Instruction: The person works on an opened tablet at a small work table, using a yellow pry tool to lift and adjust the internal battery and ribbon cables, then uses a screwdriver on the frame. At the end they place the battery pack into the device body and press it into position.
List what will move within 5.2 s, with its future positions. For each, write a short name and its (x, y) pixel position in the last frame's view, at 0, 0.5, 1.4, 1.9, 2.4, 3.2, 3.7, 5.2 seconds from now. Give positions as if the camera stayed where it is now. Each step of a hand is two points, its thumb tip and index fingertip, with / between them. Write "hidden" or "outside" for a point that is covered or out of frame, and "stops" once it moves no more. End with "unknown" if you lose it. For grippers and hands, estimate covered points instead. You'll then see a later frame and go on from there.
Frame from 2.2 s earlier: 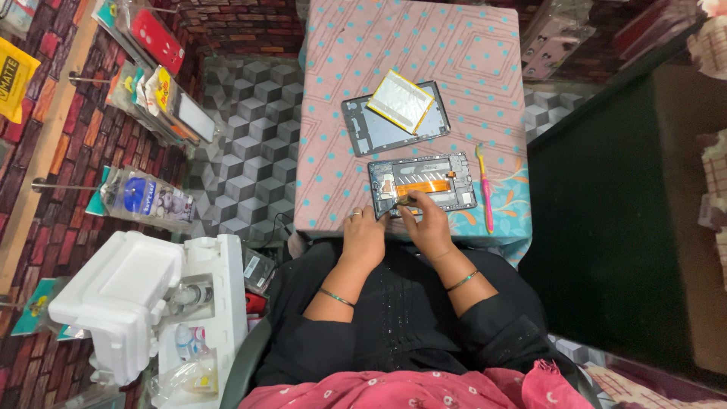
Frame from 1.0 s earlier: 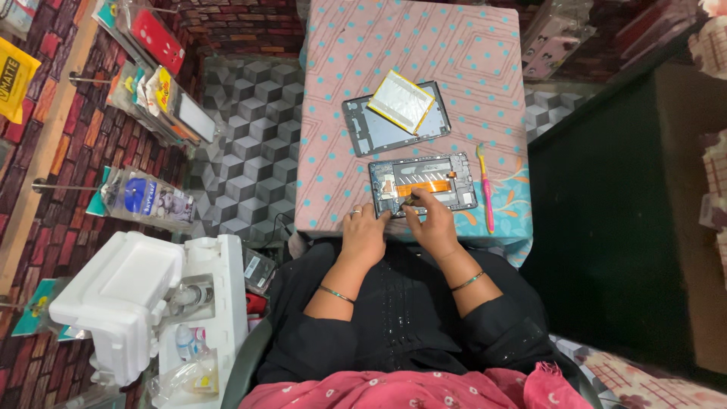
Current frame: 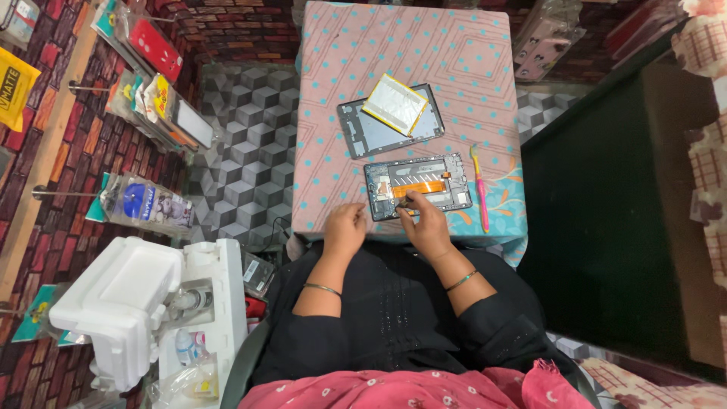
small dark screwdriver: (403, 202) (403, 203) (392, 208) stops
left hand: (364, 212)/(364, 203) (374, 216)/(367, 210) (368, 221)/(370, 217) (367, 228)/(373, 222) (366, 226)/(373, 222) (370, 226)/(374, 222) (371, 228)/(375, 221) (375, 236)/(378, 223)
right hand: (398, 211)/(410, 191) (398, 212)/(408, 191) (387, 217)/(394, 202) (387, 216)/(399, 199) (388, 217)/(399, 200) (384, 215)/(396, 197) (382, 218)/(395, 205) (389, 215)/(401, 201)

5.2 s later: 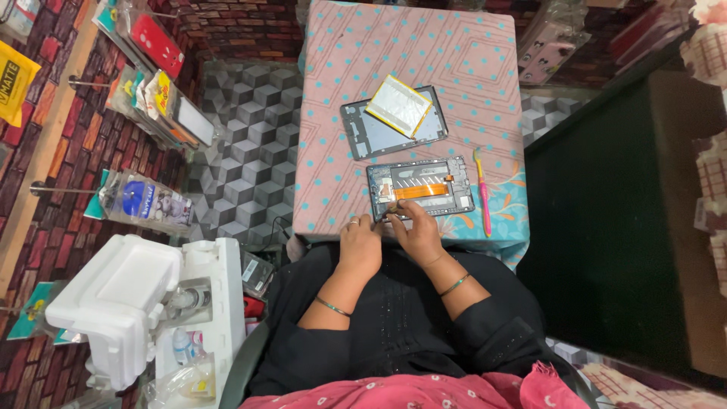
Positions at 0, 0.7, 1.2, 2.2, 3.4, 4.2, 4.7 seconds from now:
small dark screwdriver: (392, 210) (391, 209) (391, 206) (399, 206) (406, 201) stops
right hand: (390, 217)/(402, 203) (388, 215)/(400, 200) (389, 211)/(404, 196) (396, 213)/(411, 196) (402, 207)/(416, 192) stops

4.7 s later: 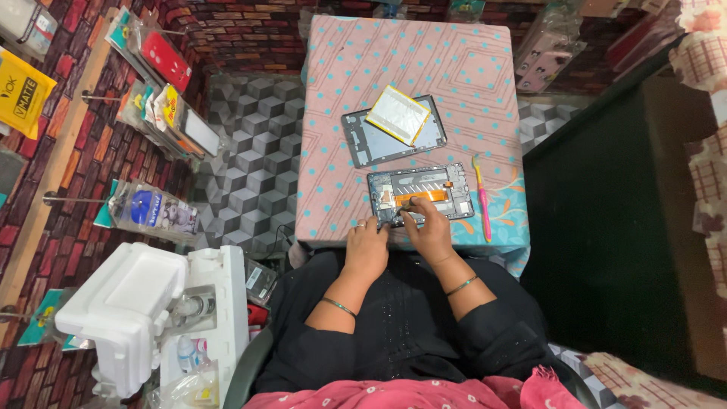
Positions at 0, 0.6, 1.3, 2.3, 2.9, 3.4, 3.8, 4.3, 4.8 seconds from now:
small dark screwdriver: (407, 207) (411, 205) (403, 209) (399, 213) (396, 214) (395, 214) stops
left hand: (381, 245)/(386, 226) (383, 244)/(388, 226) (381, 242)/(381, 227) (372, 232)/(373, 225) (375, 222)/(371, 217) (376, 223)/(370, 218) (378, 222)/(371, 217) (373, 229)/(371, 216) (373, 231)/(373, 215)
right hand: (403, 213)/(417, 198) (406, 210)/(422, 195) (400, 217)/(412, 202) (395, 221)/(409, 205) (393, 222)/(405, 207) (393, 223)/(404, 208) (392, 223)/(404, 209) (393, 224)/(405, 214) (388, 224)/(399, 215)

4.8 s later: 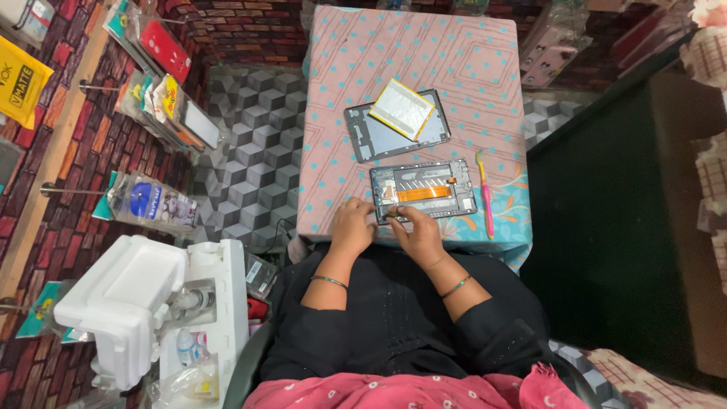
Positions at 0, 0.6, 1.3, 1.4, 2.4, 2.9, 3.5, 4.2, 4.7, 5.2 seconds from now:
small dark screwdriver: (393, 212) (393, 212) (410, 207) (408, 208) (395, 216) (393, 219) (394, 218) (396, 216) (402, 213) (409, 208)
right hand: (389, 220)/(400, 211) (391, 220)/(401, 209) (406, 213)/(420, 199) (404, 214)/(418, 199) (390, 223)/(401, 206) (388, 223)/(394, 209) (389, 222)/(396, 206) (392, 222)/(399, 205) (397, 221)/(403, 202) (404, 218)/(411, 199)

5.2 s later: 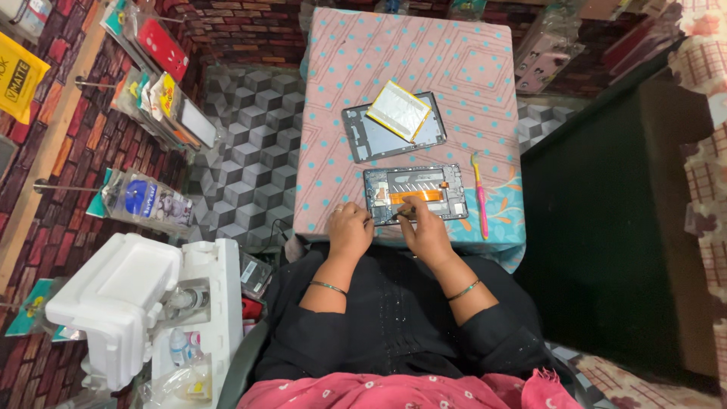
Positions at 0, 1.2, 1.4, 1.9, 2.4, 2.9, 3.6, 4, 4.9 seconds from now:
small dark screwdriver: (404, 209) (408, 205) (405, 207) (406, 207) (402, 212) (398, 216) (391, 218) (392, 218) (386, 221)
left hand: (372, 221)/(370, 217) (370, 222)/(367, 218) (371, 222)/(368, 219) (371, 222)/(368, 219) (371, 222)/(368, 218) (370, 221)/(367, 219) (367, 223)/(367, 218) (363, 245)/(370, 229) (368, 243)/(370, 228)
right hand: (400, 219)/(407, 200) (403, 213)/(412, 196) (402, 214)/(408, 200) (401, 215)/(409, 197) (395, 218)/(403, 202) (392, 222)/(400, 204) (387, 224)/(394, 208) (386, 224)/(394, 206) (382, 226)/(385, 212)

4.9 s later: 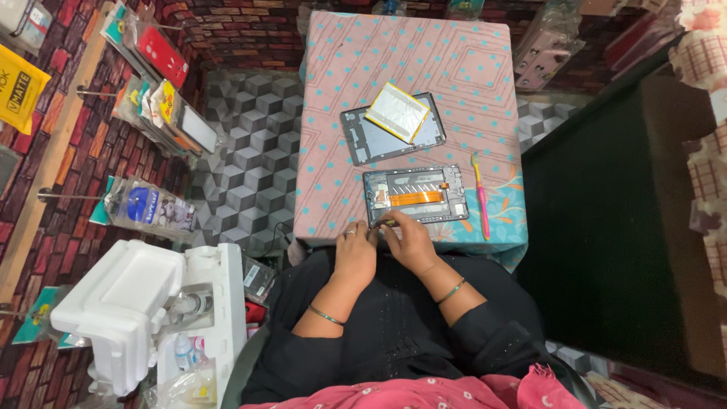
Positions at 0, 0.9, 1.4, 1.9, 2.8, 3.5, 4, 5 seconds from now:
small dark screwdriver: (387, 223) (389, 221) (389, 221) (389, 221) (390, 219) (429, 201) (420, 205) (447, 190)
left hand: (371, 245)/(372, 230) (366, 244)/(370, 229) (362, 237)/(366, 222) (367, 230)/(371, 222) (372, 229)/(371, 229) (359, 228)/(361, 224) stops
right hand: (384, 228)/(387, 214) (385, 226)/(391, 210) (384, 226)/(389, 212) (384, 226)/(389, 212) (389, 225)/(393, 201) (425, 207)/(441, 182) (414, 213)/(427, 191) (438, 198)/(461, 180)

